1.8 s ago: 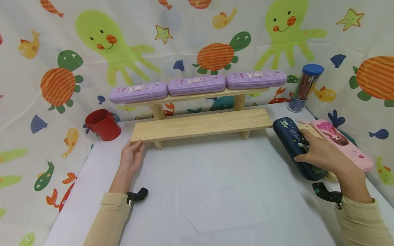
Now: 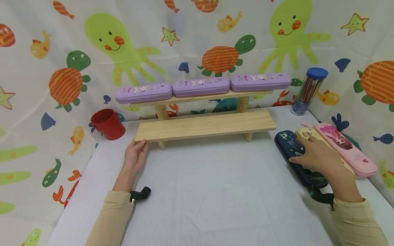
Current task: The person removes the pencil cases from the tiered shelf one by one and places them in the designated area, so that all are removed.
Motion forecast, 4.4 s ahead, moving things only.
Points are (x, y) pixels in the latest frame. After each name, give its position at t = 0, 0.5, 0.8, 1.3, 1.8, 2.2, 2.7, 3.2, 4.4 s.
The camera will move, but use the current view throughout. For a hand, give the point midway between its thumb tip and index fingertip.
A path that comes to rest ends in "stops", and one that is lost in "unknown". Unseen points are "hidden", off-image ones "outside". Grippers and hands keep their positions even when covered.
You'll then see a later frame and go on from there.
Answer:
purple cartoon pencil case: (260, 82) (260, 82) (260, 82) (260, 82) (260, 82) (260, 82) (259, 82) (259, 82) (264, 89)
right hand: (290, 151) (280, 137) (277, 130) (270, 118) (261, 103) (259, 89) (257, 81) (251, 81) (254, 86)

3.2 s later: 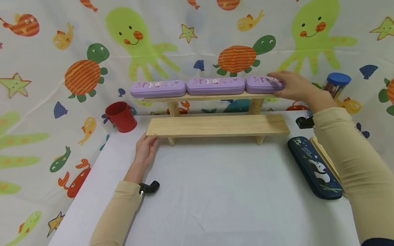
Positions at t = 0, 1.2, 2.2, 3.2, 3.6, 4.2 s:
purple cartoon pencil case: (276, 84) (280, 92) (292, 113) (295, 146) (296, 153) (295, 166)
right hand: (268, 83) (271, 88) (279, 106) (279, 138) (281, 145) (278, 156)

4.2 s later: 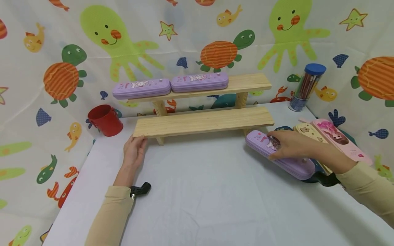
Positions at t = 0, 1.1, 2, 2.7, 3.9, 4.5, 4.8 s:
purple cartoon pencil case: (280, 154) (273, 163) (277, 160) stops
right hand: (264, 147) (260, 152) (263, 149) (244, 135) (214, 95) (209, 82) (208, 82)

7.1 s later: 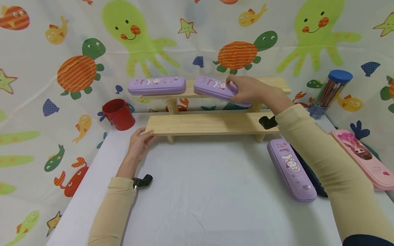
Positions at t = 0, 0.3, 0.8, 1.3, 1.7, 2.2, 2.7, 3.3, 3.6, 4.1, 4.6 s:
purple cartoon pencil case: (223, 92) (232, 97) (243, 110) (255, 122) (261, 135) (264, 145) (263, 157) (261, 168) (260, 170) (264, 172) (266, 172)
right hand: (226, 92) (233, 99) (243, 110) (254, 124) (259, 136) (262, 146) (261, 158) (256, 168) (255, 171) (256, 171) (255, 165)

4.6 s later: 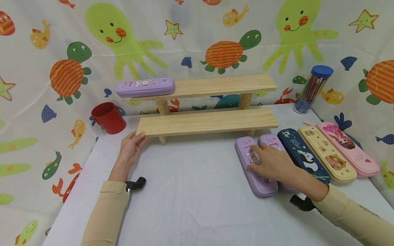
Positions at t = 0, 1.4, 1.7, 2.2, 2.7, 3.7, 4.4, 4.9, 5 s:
purple cartoon pencil case: (256, 166) (245, 170) stops
right hand: (246, 160) (241, 154) (234, 148) (216, 133) (197, 115) (171, 95) (158, 84) (152, 89) (152, 90)

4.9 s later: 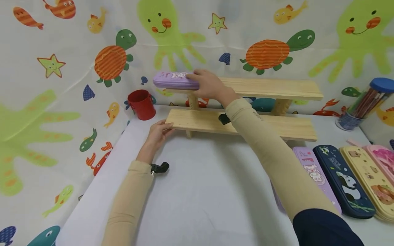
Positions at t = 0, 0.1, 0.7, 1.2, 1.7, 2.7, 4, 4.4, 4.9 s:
purple cartoon pencil case: (181, 81) (182, 81) (185, 84) (194, 86) (205, 92) (229, 107) (247, 141) (246, 152) (249, 164)
right hand: (187, 82) (186, 83) (190, 87) (195, 87) (203, 89) (225, 107) (241, 143) (240, 155) (243, 166)

